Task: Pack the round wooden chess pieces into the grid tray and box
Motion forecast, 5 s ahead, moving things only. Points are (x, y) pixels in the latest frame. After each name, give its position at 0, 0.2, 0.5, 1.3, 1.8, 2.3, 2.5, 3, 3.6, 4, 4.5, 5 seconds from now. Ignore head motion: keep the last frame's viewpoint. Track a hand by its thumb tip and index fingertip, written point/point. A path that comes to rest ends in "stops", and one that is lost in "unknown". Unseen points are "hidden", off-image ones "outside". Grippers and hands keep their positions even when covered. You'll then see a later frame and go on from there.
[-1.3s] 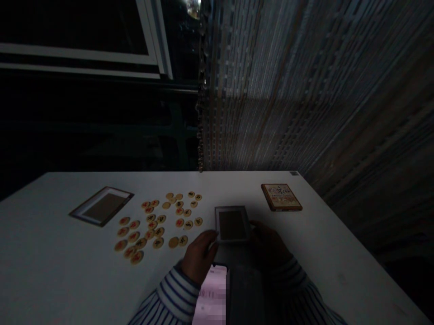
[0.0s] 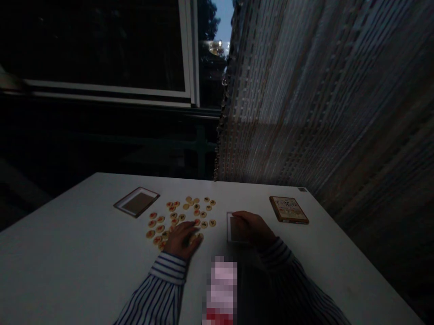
round wooden chess piece: (199, 237) (199, 237) (200, 237) (199, 236) (200, 230) (204, 230) (206, 229) (213, 226) (226, 220) (231, 226) (235, 228) (236, 228)
left hand: (199, 238)/(198, 229) (199, 241)/(199, 231) (199, 242)/(198, 231) (199, 240)/(199, 232) (200, 236)/(202, 227) (203, 235)/(204, 226) (206, 234)/(206, 225) (214, 232)/(215, 222) (226, 225)/(227, 216) (232, 230)/(232, 222) (233, 234)/(235, 224) (234, 229)/(238, 226)
right hand: (238, 220)/(232, 216) (225, 222)/(220, 219) (220, 229)/(215, 224) (220, 231)/(216, 226) (222, 230)/(218, 226) (231, 228)/(226, 225) (237, 227)/(231, 225) (245, 224)/(241, 221) (247, 223)/(243, 221) (242, 225)/(238, 221) (238, 228)/(233, 224) (241, 231)/(236, 227)

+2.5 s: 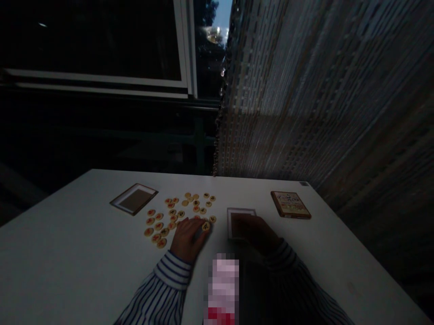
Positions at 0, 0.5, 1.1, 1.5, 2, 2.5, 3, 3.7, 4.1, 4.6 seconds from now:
round wooden chess piece: (205, 227) (213, 224) (226, 217) (232, 223) (236, 226) (237, 225) (238, 226) hidden hidden hidden
left hand: (206, 232)/(206, 223) (214, 230)/(215, 219) (227, 223)/(227, 213) (233, 228)/(233, 219) (234, 231)/(236, 221) (235, 226)/(239, 223) (233, 225)/(236, 223) (229, 230)/(230, 223) (228, 230)/(230, 222) (225, 231)/(227, 222)
right hand: (238, 224)/(231, 222) (246, 221)/(242, 218) (248, 220)/(244, 218) (244, 223)/(239, 218) (239, 225)/(234, 221) (242, 228)/(237, 224) (242, 229)/(237, 227) (260, 227)/(256, 221) (260, 231)/(257, 226) (255, 232)/(253, 230)

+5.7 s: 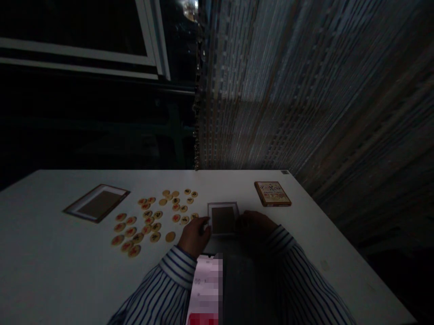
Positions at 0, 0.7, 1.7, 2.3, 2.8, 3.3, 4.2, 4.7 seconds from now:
right hand: (238, 229)/(238, 228) (238, 228)/(234, 225) (239, 230)/(236, 230) (240, 229)/(235, 229) (241, 227)/(235, 220) (242, 224)/(235, 211) (237, 230)/(232, 229) (238, 229)/(232, 229)

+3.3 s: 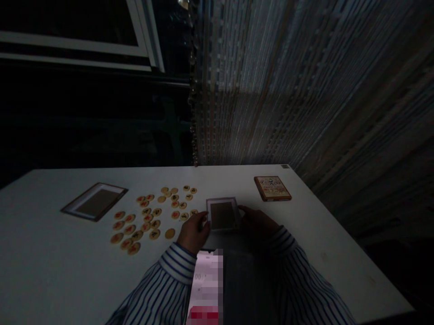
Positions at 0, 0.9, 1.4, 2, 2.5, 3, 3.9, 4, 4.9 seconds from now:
left hand: (207, 223)/(207, 213) (205, 223)/(207, 212) (206, 222)/(207, 213) (206, 222)/(206, 212) (193, 213)/(191, 208) (164, 213)/(163, 209) (195, 216)/(197, 207) stops
right hand: (242, 219)/(235, 206) (237, 225)/(232, 224) (238, 224)/(232, 224) (239, 223)/(232, 216) (237, 220)/(234, 212) (238, 219)/(234, 210) (240, 216)/(236, 205) (239, 214)/(234, 204) (235, 215)/(230, 211)

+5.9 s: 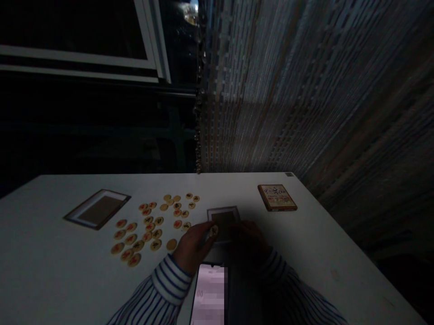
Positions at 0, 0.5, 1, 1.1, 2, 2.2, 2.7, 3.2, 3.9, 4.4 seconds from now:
round wooden chess piece: (214, 230) (222, 234) (223, 234) (223, 235) hidden hidden hidden hidden hidden hidden
left hand: (213, 237)/(214, 224) (218, 242)/(221, 229) (219, 239)/(221, 230) (219, 237)/(222, 232) (209, 232)/(212, 226) stops
right hand: (233, 230)/(229, 231) (225, 234)/(219, 234) (230, 235)/(223, 233) (230, 234)/(222, 233) (231, 235)/(227, 233) (236, 233)/(231, 230) (238, 234)/(234, 227) (232, 236)/(232, 233) (233, 234)/(233, 234) (233, 235)/(234, 237)

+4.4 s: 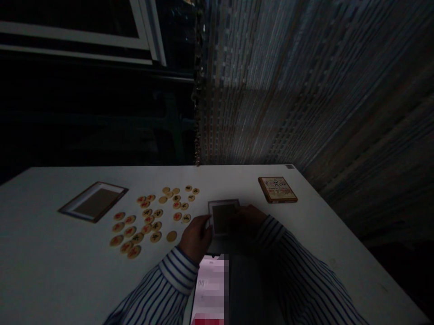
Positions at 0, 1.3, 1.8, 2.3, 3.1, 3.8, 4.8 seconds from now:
right hand: (233, 227)/(234, 228) (232, 228)/(232, 229) (239, 225)/(241, 227) (239, 226)/(240, 226) (239, 226)/(240, 227) (245, 221)/(241, 209) (246, 208)/(244, 208)

